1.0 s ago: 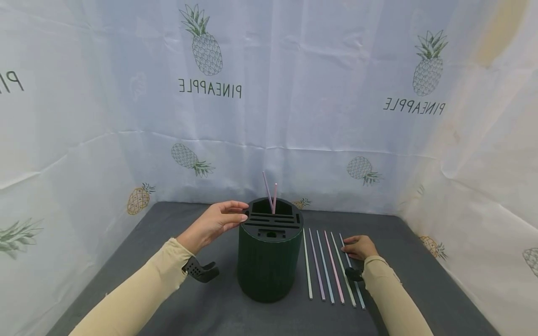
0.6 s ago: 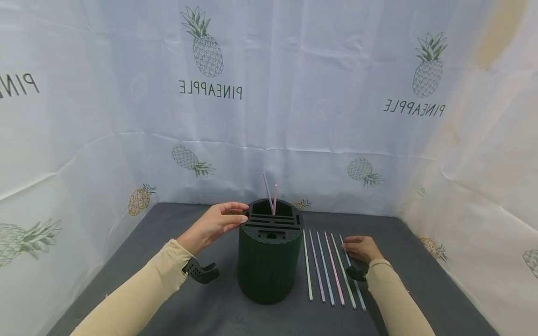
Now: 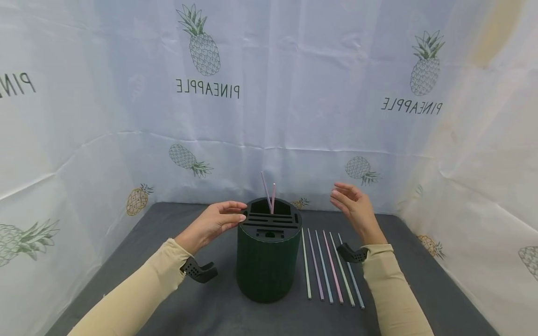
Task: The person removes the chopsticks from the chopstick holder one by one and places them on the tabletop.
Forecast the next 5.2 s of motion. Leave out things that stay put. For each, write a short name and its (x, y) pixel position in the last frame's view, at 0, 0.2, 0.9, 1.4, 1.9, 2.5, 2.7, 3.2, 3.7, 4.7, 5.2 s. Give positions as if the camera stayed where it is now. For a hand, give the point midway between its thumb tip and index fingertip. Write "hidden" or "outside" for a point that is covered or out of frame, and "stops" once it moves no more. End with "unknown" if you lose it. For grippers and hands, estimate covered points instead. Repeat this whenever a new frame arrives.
pink chopstick: (273, 202) (273, 202) (273, 203) (273, 203) (284, 186) (343, 168) (353, 188) (362, 238) (363, 263) (359, 271) (362, 277)
right hand: (335, 190) (322, 181) (272, 201) (272, 206) (291, 166) (359, 139) (363, 161) (362, 211) (359, 240) (352, 251) (354, 242)

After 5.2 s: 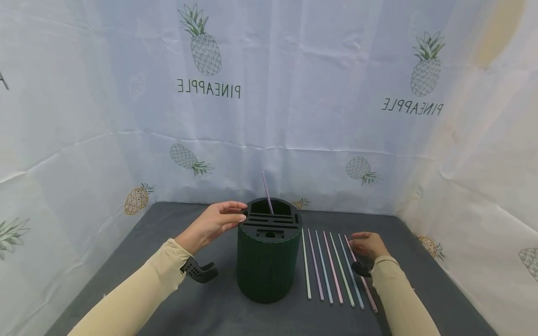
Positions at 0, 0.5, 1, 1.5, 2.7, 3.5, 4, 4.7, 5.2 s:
purple chopstick: (267, 193) (267, 193) (267, 193) (267, 193) (274, 191) (352, 175) (369, 233) (373, 269) (371, 270)
right hand: (354, 243) (340, 197) (296, 171) (271, 170) (273, 168) (368, 132) (367, 198) (364, 238) (362, 248)

